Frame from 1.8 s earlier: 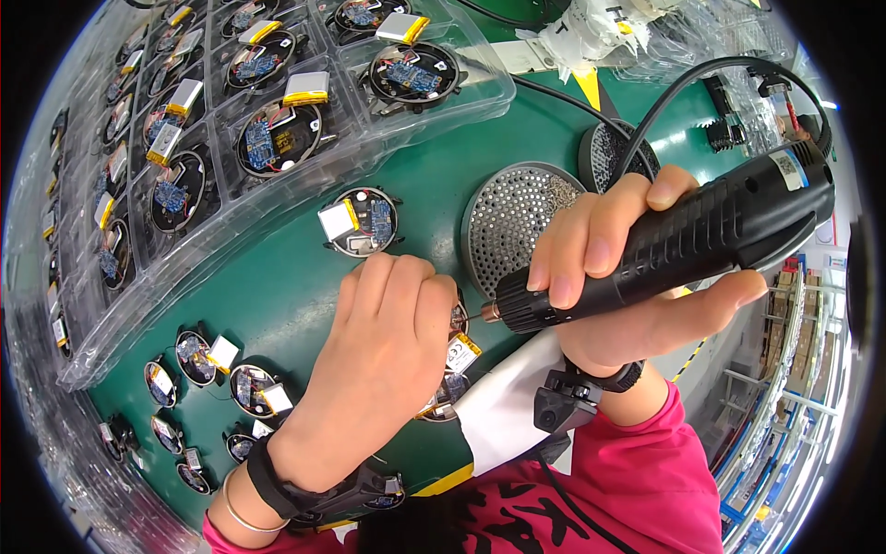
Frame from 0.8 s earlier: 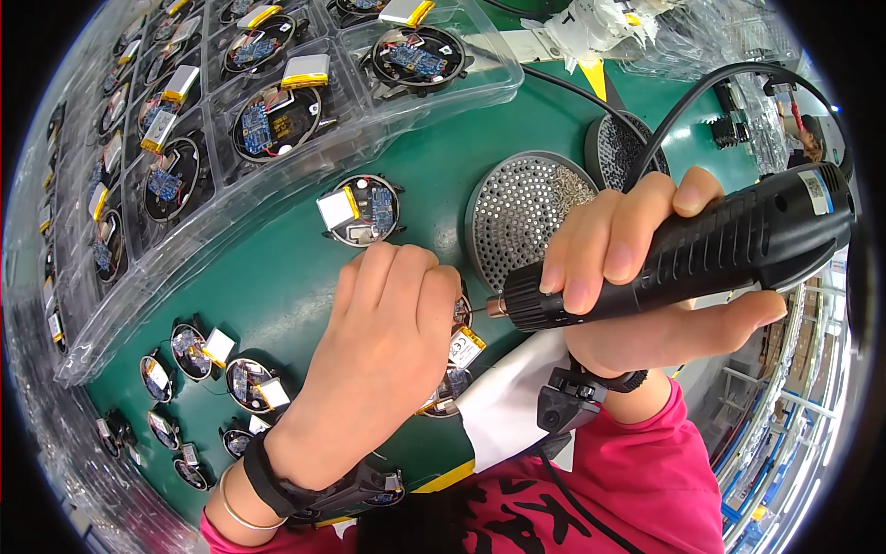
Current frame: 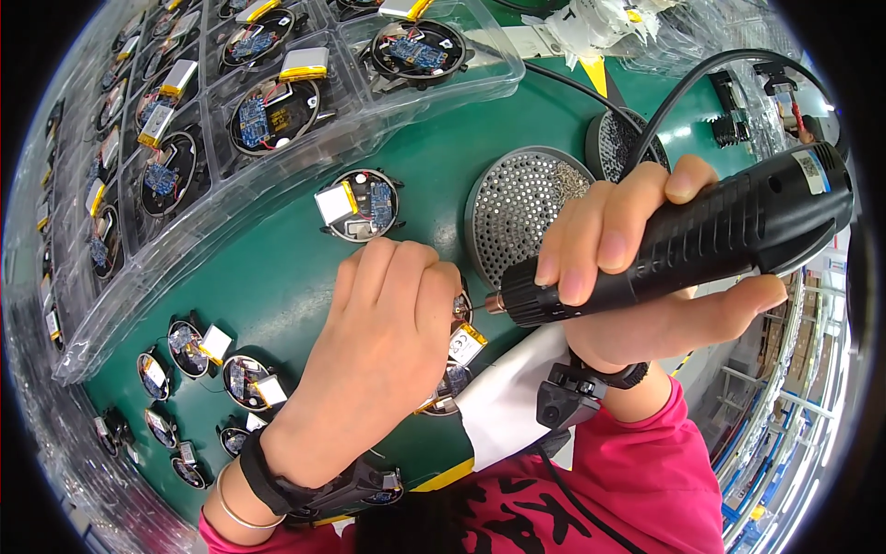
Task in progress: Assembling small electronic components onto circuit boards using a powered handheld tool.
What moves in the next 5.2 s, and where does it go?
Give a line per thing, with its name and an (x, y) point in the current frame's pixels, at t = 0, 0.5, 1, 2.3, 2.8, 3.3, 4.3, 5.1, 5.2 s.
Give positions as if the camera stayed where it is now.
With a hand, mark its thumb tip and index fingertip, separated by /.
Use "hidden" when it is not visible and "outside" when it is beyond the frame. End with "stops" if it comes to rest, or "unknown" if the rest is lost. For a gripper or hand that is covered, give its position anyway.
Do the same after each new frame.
black electric screwdriver: (685, 238) (684, 247) (684, 270) (675, 237) (674, 234) (667, 235) (679, 247) (685, 264) (685, 266)
left hand: (432, 319)/(442, 280) (437, 324)/(450, 284) (429, 330)/(441, 302) (424, 335)/(433, 307) (427, 335)/(451, 308) (428, 342)/(448, 310) (450, 333)/(453, 307) stops
right hand: (789, 299)/(684, 159) (786, 323)/(690, 167) (776, 387)/(695, 185) (791, 320)/(689, 147) (797, 320)/(688, 148) (811, 322)/(685, 144) (802, 311)/(715, 159) (814, 325)/(748, 177) (815, 330)/(749, 178)

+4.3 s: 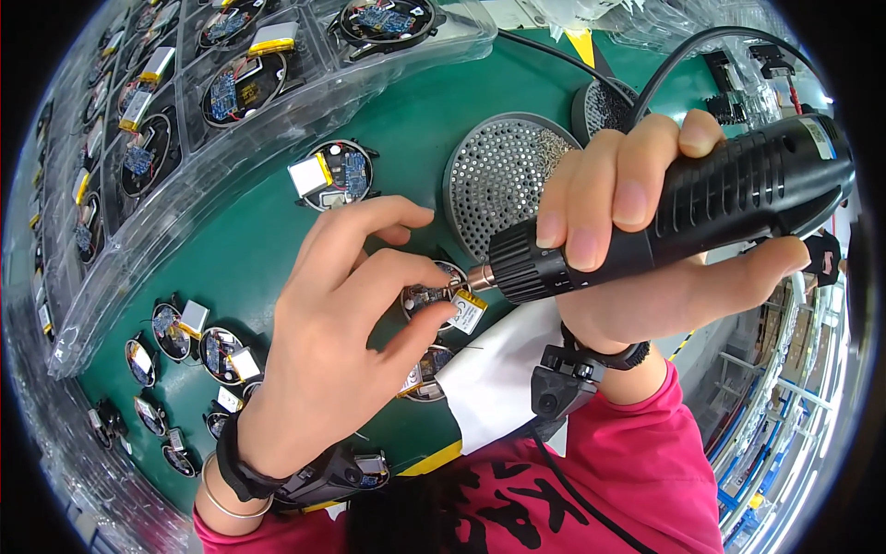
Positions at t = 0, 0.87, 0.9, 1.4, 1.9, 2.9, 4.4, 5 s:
black electric screwdriver: (671, 211) (679, 229) (678, 231) (676, 260) (660, 271) (723, 217) (663, 305) (710, 219)
round watch case with battery: (435, 294) (435, 294) (435, 294) (439, 297) (441, 292) (428, 276) (431, 277) (424, 276)
left hand: (432, 309)/(433, 281) (426, 303)/(434, 279) (425, 304)/(436, 279) (439, 338)/(434, 281) (444, 336)/(436, 285) (392, 316)/(433, 286) (408, 327)/(420, 277) (404, 317)/(422, 272)
right hand: (807, 285)/(703, 111) (820, 300)/(742, 131) (822, 305)/(742, 132) (795, 441)/(750, 135) (771, 481)/(715, 153) (802, 358)/(778, 143) (752, 511)/(692, 155) (821, 358)/(781, 126)

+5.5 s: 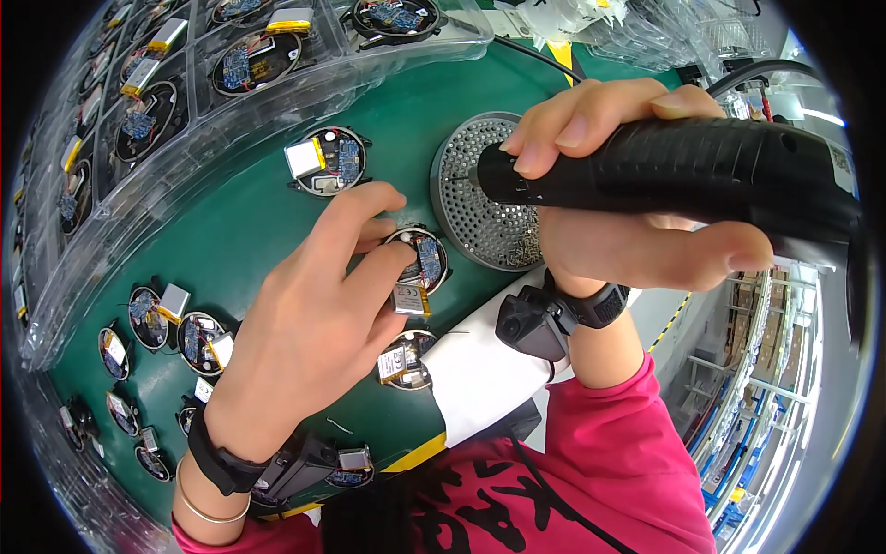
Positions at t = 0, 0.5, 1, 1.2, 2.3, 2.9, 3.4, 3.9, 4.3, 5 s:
black electric screwdriver: (664, 169) (678, 217) (645, 231) (628, 222) (684, 156) (685, 157) (677, 152) (692, 191) (685, 175) (679, 167)
round watch case with battery: (414, 260) (415, 261) (413, 261) (417, 256) (283, 237) stops
round watch case with battery: (410, 360) (410, 360) (410, 360) (410, 360) (381, 280) (336, 151) (336, 151) (336, 151) hidden hidden
round watch case with battery: hidden hidden hidden hidden hidden hidden (360, 291) (414, 274) (341, 165) (338, 159)
round watch case with battery: (349, 467) (349, 467) (349, 467) (349, 467) (349, 467) (349, 467) (362, 433) (379, 389) (373, 391) (410, 311)
round watch case with battery: hidden hidden hidden hidden hidden hidden (294, 329) (306, 315) (322, 297) (322, 297)
left hand: (379, 305)/(396, 265) (383, 310)/(401, 266) (380, 311)/(407, 261) (392, 298)/(393, 262) (355, 326)/(374, 258) (308, 326)/(260, 219) (378, 404)/(352, 338) (400, 326)/(400, 296) (319, 219)/(331, 175) (388, 368)/(375, 314)
right hand: (757, 317)/(695, 101) (789, 374)/(766, 157) (749, 408)/(667, 110) (775, 429)/(633, 77) (771, 209)/(701, 101) (769, 198)/(706, 104) (763, 192)/(690, 94) (776, 297)/(688, 109) (782, 252)/(696, 106) (777, 231)/(684, 101)

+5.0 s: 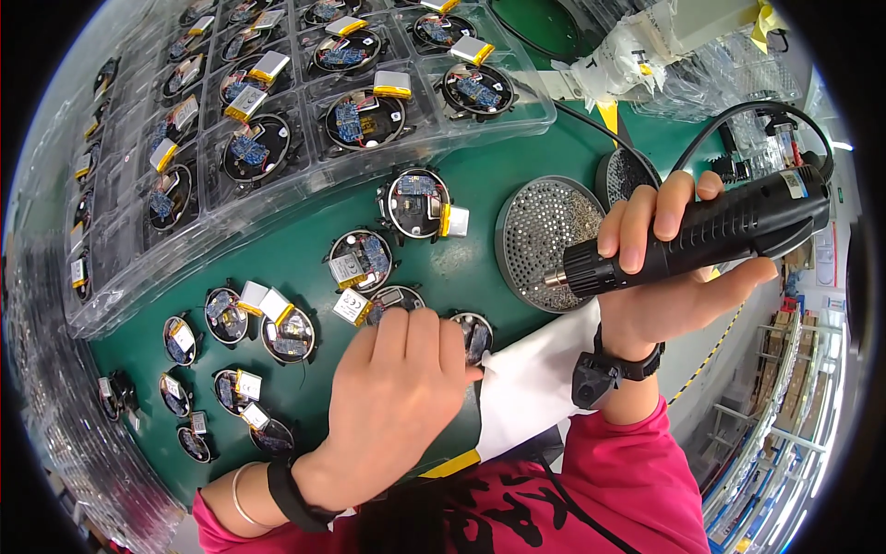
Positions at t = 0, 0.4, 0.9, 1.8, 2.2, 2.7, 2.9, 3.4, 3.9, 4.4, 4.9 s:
black electric screwdriver: (696, 231) (699, 228) (701, 224) (689, 209) (694, 209) (695, 207) (694, 208) (691, 209) (691, 202) (692, 205) (683, 206)
round watch case with battery: (360, 260) (360, 260) (360, 260) (360, 260) (360, 260) (360, 260) (349, 271) (324, 250) (141, 51) stops
round watch case with battery: hidden hidden hidden (100, 196) (115, 181) stops
round watch case with battery: (417, 202) (417, 202) (297, 187) (92, 191) (132, 121) (124, 125) stops
round watch case with battery: (467, 338) (483, 317) (416, 192) (86, 186) (123, 93) (130, 84) stops
round watch case with battery: (395, 313) (395, 313) (395, 313) (395, 313) (395, 313) (395, 313) (395, 313) (395, 313) (395, 313) (387, 260) (364, 248)
round watch case with battery: (227, 316) (227, 316) (227, 316) (227, 316) (227, 316) (227, 316) (227, 316) (227, 316) (227, 316) (227, 316) (259, 334)
round watch case with battery: (180, 339) (180, 339) (180, 339) (180, 339) (180, 339) (180, 339) (180, 339) (180, 339) (180, 339) (180, 339) (205, 359)
left hand: (439, 385)/(436, 338) (457, 359)/(482, 302) (419, 243)/(441, 202) (131, 212)/(104, 174) (152, 94)/(126, 91) (201, 115)/(218, 18) (323, 325)/(367, 254) (278, 269)/(306, 166) (139, 40)/(132, 22) (393, 394)/(404, 338) (348, 417)/(307, 338)

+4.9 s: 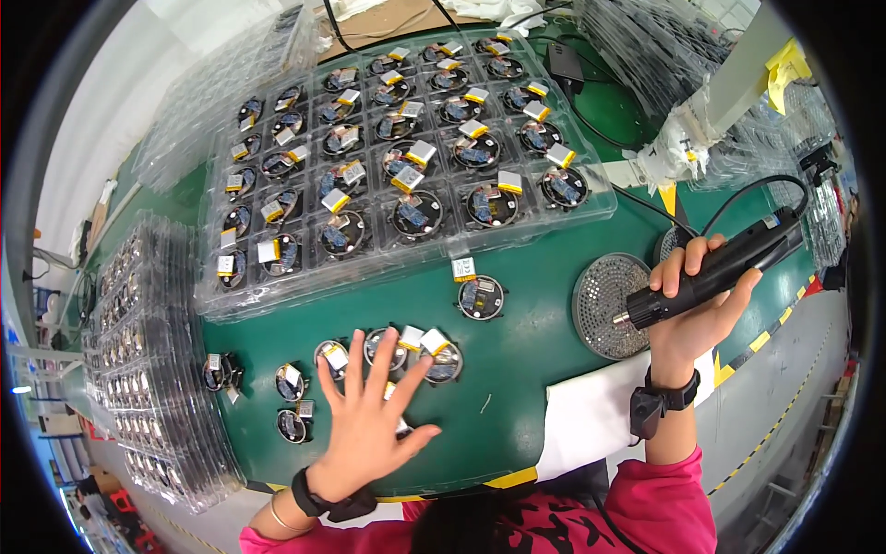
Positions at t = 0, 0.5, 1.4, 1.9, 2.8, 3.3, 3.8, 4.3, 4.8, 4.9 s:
black electric screwdriver: (712, 274) (713, 277) (716, 277) (718, 277) (720, 280) (730, 300) (717, 306) (683, 314) (676, 331) (676, 333)
round watch case with battery: (440, 361) (440, 361) (440, 361) (440, 361) (440, 361) (535, 355) (551, 356) stops
round watch case with battery: (385, 349) (461, 345) stops
round watch case with battery: (332, 359) (410, 365) (413, 360) (416, 359) (424, 357) stops
round watch case with battery: (291, 382) (319, 384) (377, 384) (380, 383) stops
left hand: (437, 428)/(421, 359) (346, 412)/(312, 354) (477, 421)/(476, 399) (464, 408)/(464, 396) (379, 372)/(386, 362) (492, 392)/(516, 376) (522, 378)/(545, 359) (520, 373)/(536, 351) (532, 369)/(542, 351) (532, 368)/(542, 351)

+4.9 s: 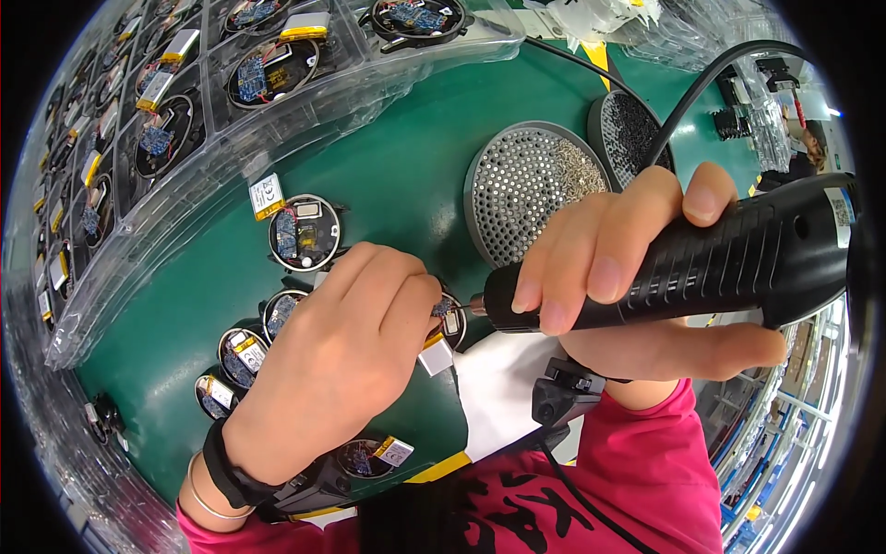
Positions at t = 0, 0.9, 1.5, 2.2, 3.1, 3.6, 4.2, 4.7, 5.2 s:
black electric screwdriver: (678, 263) (665, 269) (657, 274) (721, 259) (707, 283) (714, 293) (712, 331) (732, 281) (761, 253)
round watch case with battery: (438, 320) (438, 324) (437, 325) (451, 299) (452, 299) (456, 295) (460, 294) (453, 297) (443, 287)
left hand: (419, 322)/(425, 299) (412, 340)/(414, 322) (415, 369)/(415, 333) (413, 337)/(443, 285) (409, 337)/(445, 286) (422, 343)/(459, 286) (426, 340)/(459, 284) (419, 335)/(463, 286) (430, 335)/(462, 281)

